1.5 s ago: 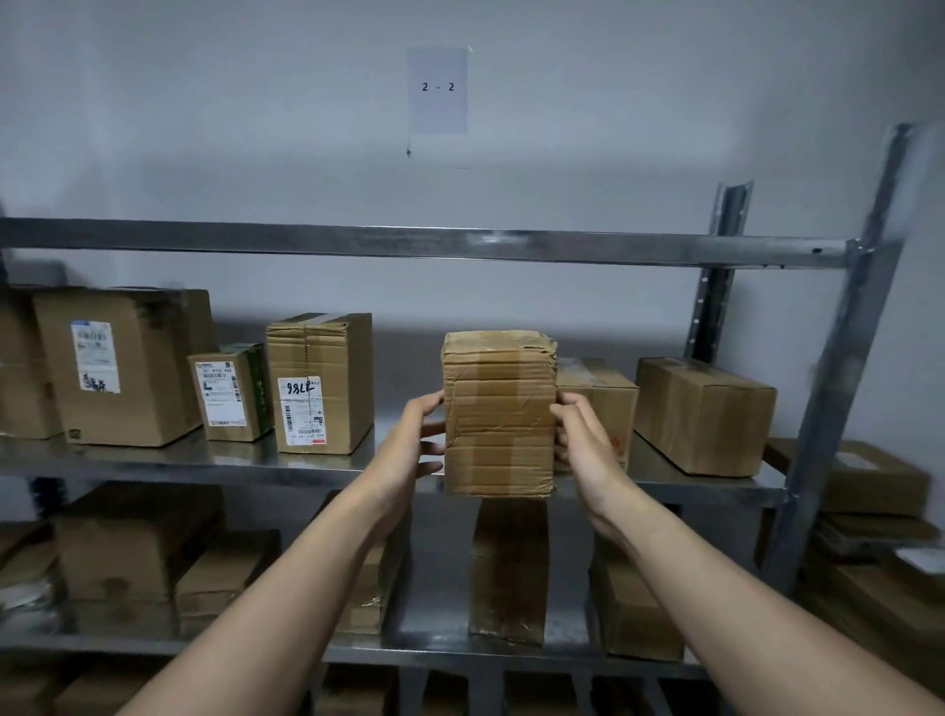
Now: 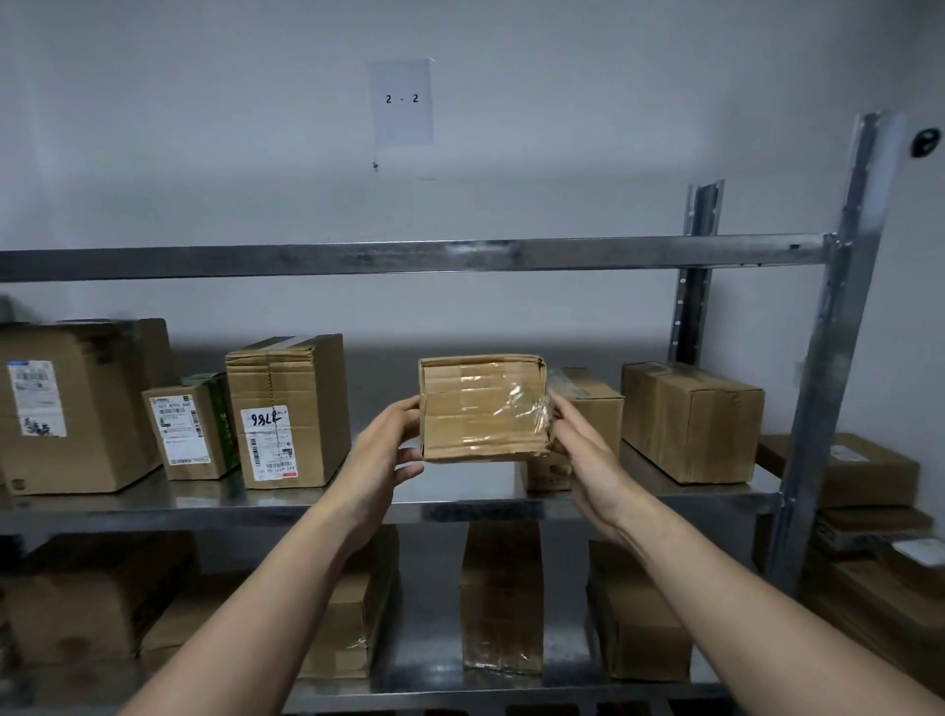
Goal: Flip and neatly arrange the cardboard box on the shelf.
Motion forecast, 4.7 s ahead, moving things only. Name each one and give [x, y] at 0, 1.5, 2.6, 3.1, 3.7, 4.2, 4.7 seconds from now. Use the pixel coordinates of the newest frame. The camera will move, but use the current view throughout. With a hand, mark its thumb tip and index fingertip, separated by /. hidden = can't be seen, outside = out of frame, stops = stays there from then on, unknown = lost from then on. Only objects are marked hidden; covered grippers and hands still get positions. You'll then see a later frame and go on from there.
small cardboard box with blue-inked white label: [484, 407] [470, 406] [404, 420] stops
cardboard box with red QR code and slanted label: [588, 413] [588, 413] [588, 413] [588, 413] [567, 429] [561, 420] [546, 414]
left hand: [420, 401]/[436, 401] [425, 437]/[426, 411] [379, 432]/[377, 422] [416, 375]/[421, 377] [539, 387]/[538, 400] [537, 403]/[532, 397] [489, 430]/[490, 404]
right hand: [538, 415]/[529, 388] [523, 450]/[515, 413] [421, 448]/[435, 427] [468, 393]/[474, 368] [630, 367]/[624, 384] [617, 399]/[605, 399] [601, 457]/[592, 423]

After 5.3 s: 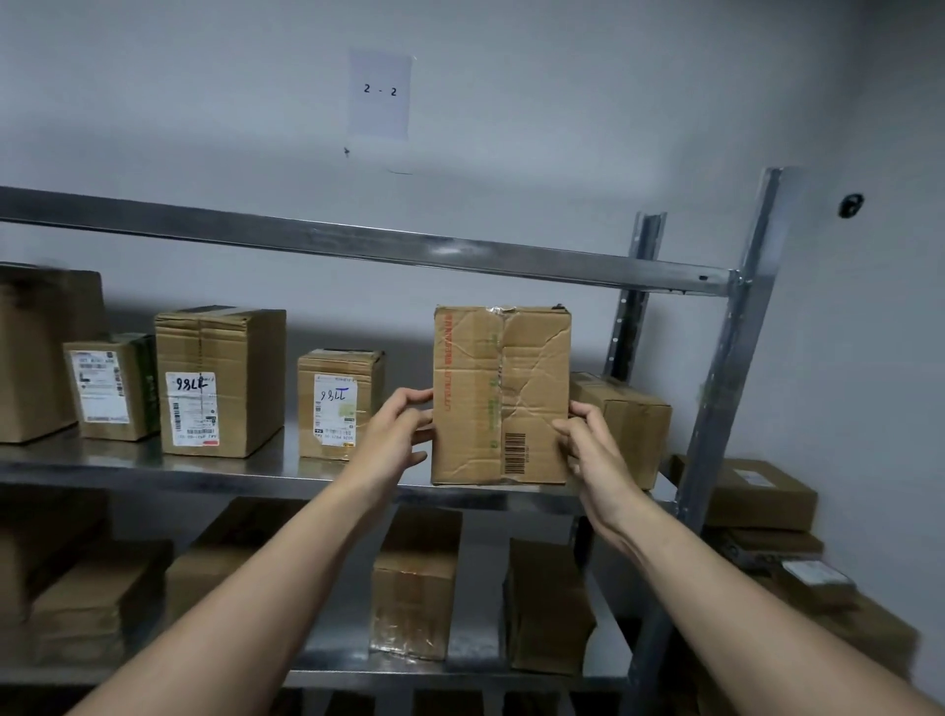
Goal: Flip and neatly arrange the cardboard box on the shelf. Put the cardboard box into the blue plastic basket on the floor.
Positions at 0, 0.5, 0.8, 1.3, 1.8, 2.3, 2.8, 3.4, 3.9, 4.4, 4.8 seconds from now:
cardboard box with red QR code and slanted label: [501, 396] [513, 390] [520, 393] [514, 386] [522, 386] [523, 425] [513, 418] [492, 403] [317, 484] outside outside
left hand: [423, 411]/[441, 400] [441, 393]/[458, 391] [444, 385]/[453, 406] [446, 390]/[446, 407] [446, 417]/[460, 392] [445, 406]/[459, 404] [443, 405]/[452, 401] [429, 410]/[423, 393] [221, 548]/[211, 504] outside unknown
right hand: [555, 419]/[549, 410] [581, 405]/[563, 415] [600, 393]/[573, 392] [599, 403]/[562, 408] [589, 423]/[564, 431] [597, 420]/[560, 425] [588, 419]/[551, 424] [559, 418]/[531, 417] [404, 485]/[368, 479] outside outside

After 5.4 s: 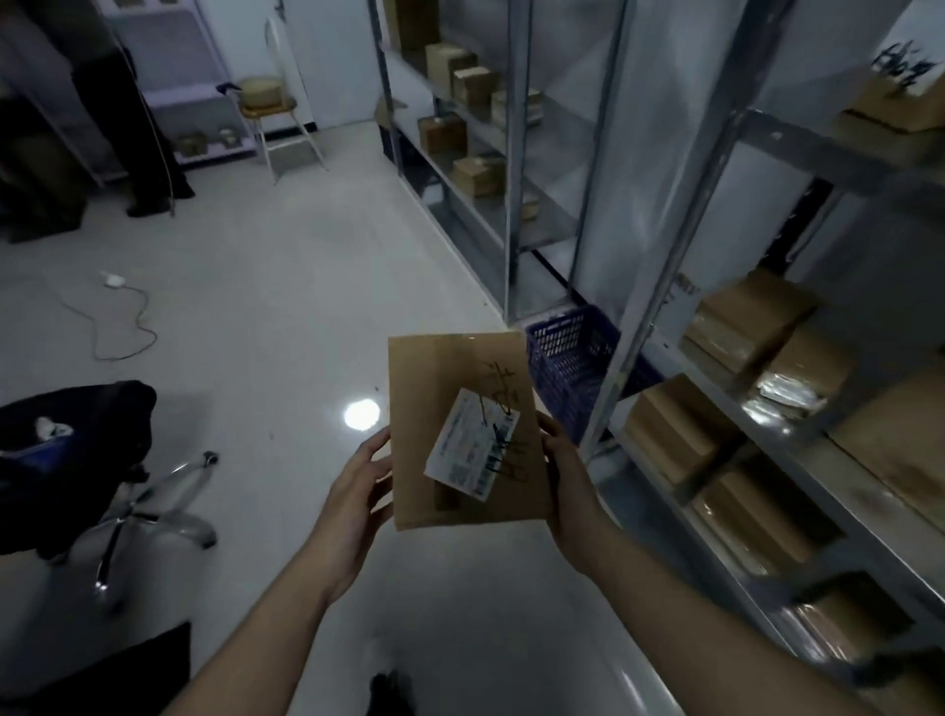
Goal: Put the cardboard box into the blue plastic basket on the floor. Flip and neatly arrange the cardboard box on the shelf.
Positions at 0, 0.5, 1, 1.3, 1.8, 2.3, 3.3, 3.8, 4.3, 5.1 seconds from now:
cardboard box with red QR code and slanted label: [467, 430] [475, 310] [521, 291] [566, 297] [581, 357] [571, 360] [471, 137] hidden hidden hidden
left hand: [396, 453]/[405, 424] [418, 276]/[432, 279] [496, 243]/[502, 247] [548, 252]/[555, 259] [573, 330]/[571, 339] [566, 332]/[566, 336] [507, 91]/[539, 80] outside unknown
right hand: [537, 423]/[522, 414] [507, 306]/[501, 293] [550, 288]/[543, 282] [582, 294]/[573, 295] [588, 351]/[580, 356] [580, 358]/[579, 357] [541, 115]/[562, 95] outside unknown

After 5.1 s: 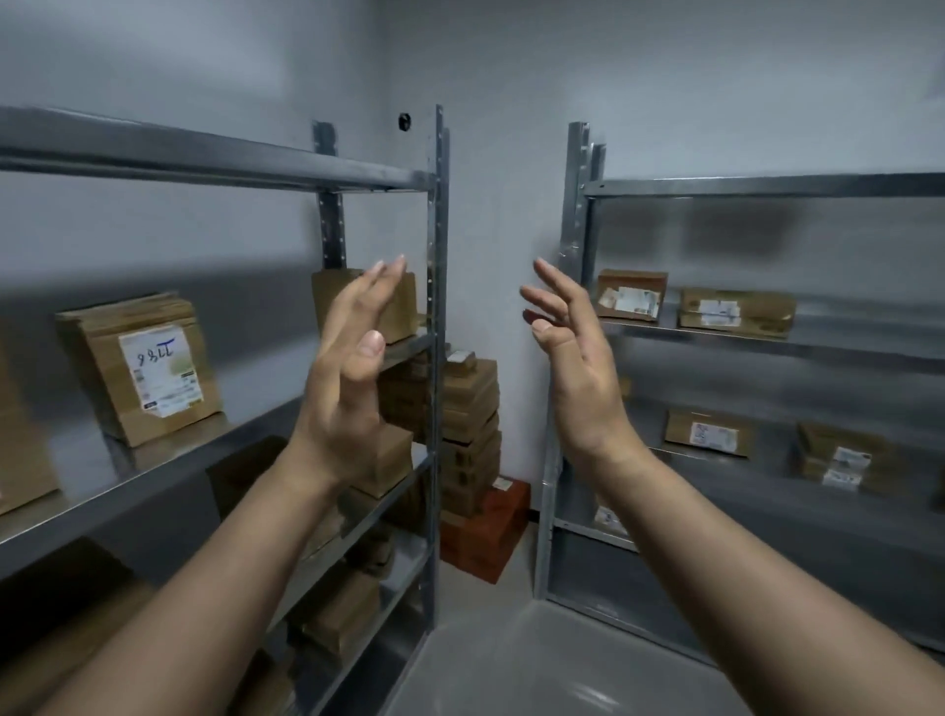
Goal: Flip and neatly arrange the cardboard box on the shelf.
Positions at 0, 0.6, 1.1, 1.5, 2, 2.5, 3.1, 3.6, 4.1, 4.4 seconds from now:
long cardboard box with handwritten white note: [369, 303] [369, 303] [376, 309] [374, 309] [390, 305] [413, 297] [417, 289] [419, 287] [422, 302] [422, 315]
left hand: [372, 328]/[398, 268] [387, 271]/[387, 254] [373, 276]/[364, 269] [380, 270]/[377, 266] [411, 285]/[423, 285] [466, 308]/[429, 279] [453, 289]/[453, 281] [460, 269]/[446, 262] [465, 289]/[461, 291] [456, 294]/[456, 307]
right hand: [536, 317]/[535, 261] [460, 278]/[447, 262] [414, 268]/[405, 264] [424, 263]/[401, 273] [445, 278]/[434, 290] [473, 280]/[464, 292] [476, 275]/[467, 286] [481, 283]/[473, 280] [483, 288]/[477, 289] [480, 286]/[476, 293]

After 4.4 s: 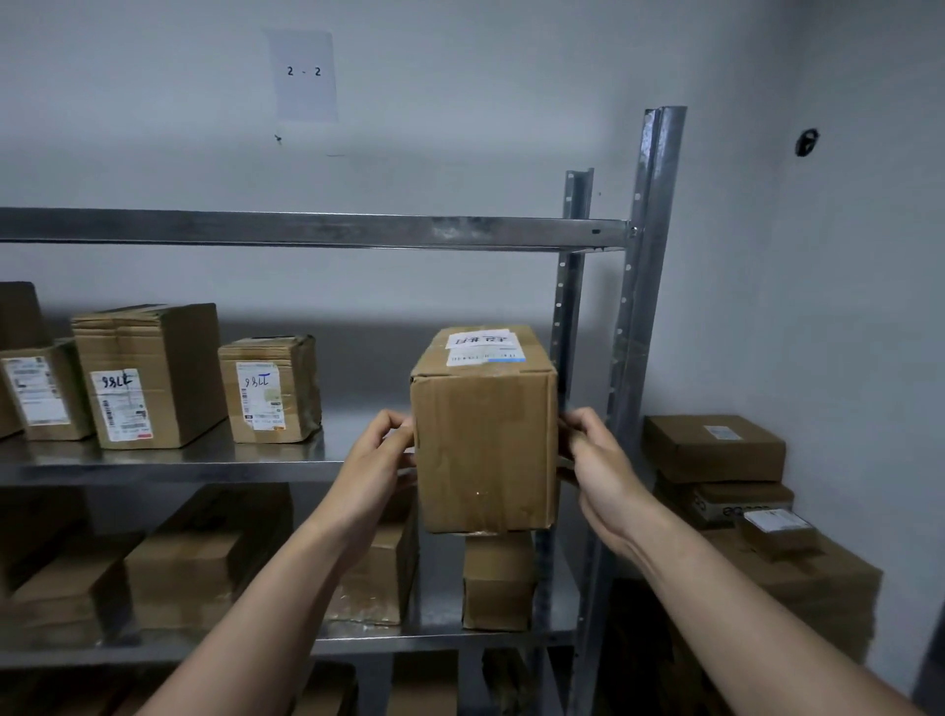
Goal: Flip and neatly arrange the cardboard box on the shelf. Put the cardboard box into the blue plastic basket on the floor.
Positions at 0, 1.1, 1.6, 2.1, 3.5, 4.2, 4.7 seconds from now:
long cardboard box with handwritten white note: [484, 430] [458, 438] [222, 571] outside outside outside outside
left hand: [417, 417]/[426, 438] [388, 440]/[393, 406] [101, 627]/[114, 576] outside outside outside outside
right hand: [551, 418]/[540, 428] [520, 418]/[506, 385] [299, 540]/[284, 505] outside outside outside outside

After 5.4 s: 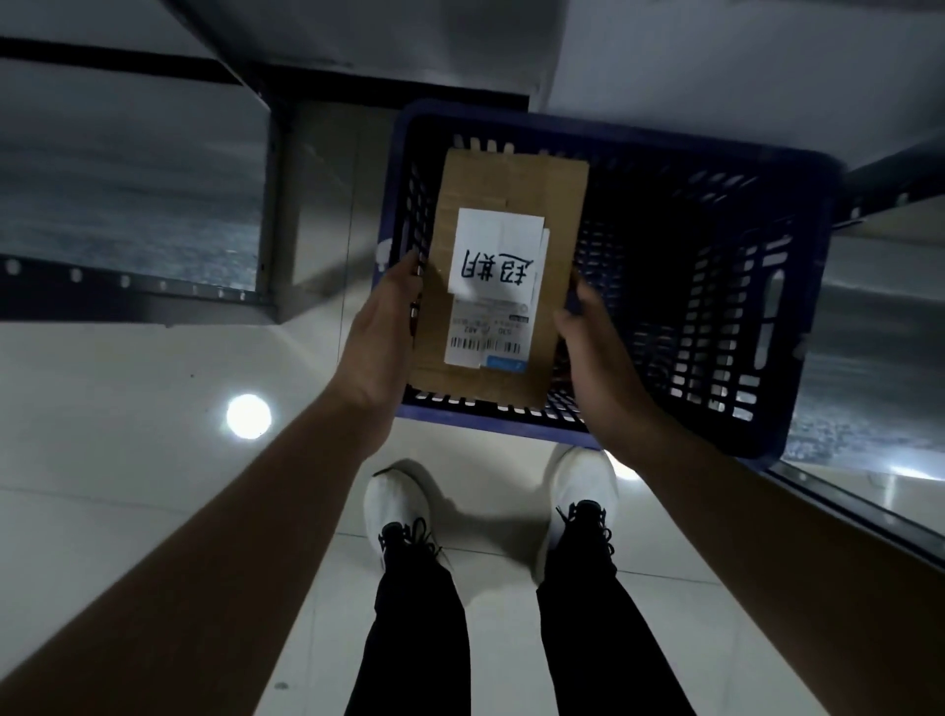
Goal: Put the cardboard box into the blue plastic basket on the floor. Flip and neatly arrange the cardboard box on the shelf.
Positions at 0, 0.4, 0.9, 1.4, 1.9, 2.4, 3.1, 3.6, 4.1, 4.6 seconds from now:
long cardboard box with handwritten white note: [499, 278] [508, 299] stops
left hand: [415, 259]/[460, 268] [384, 282]/[427, 301] [275, 338]/[312, 187] unknown
right hand: [556, 316]/[543, 274] [581, 328]/[611, 281] [710, 305]/[778, 150] unknown

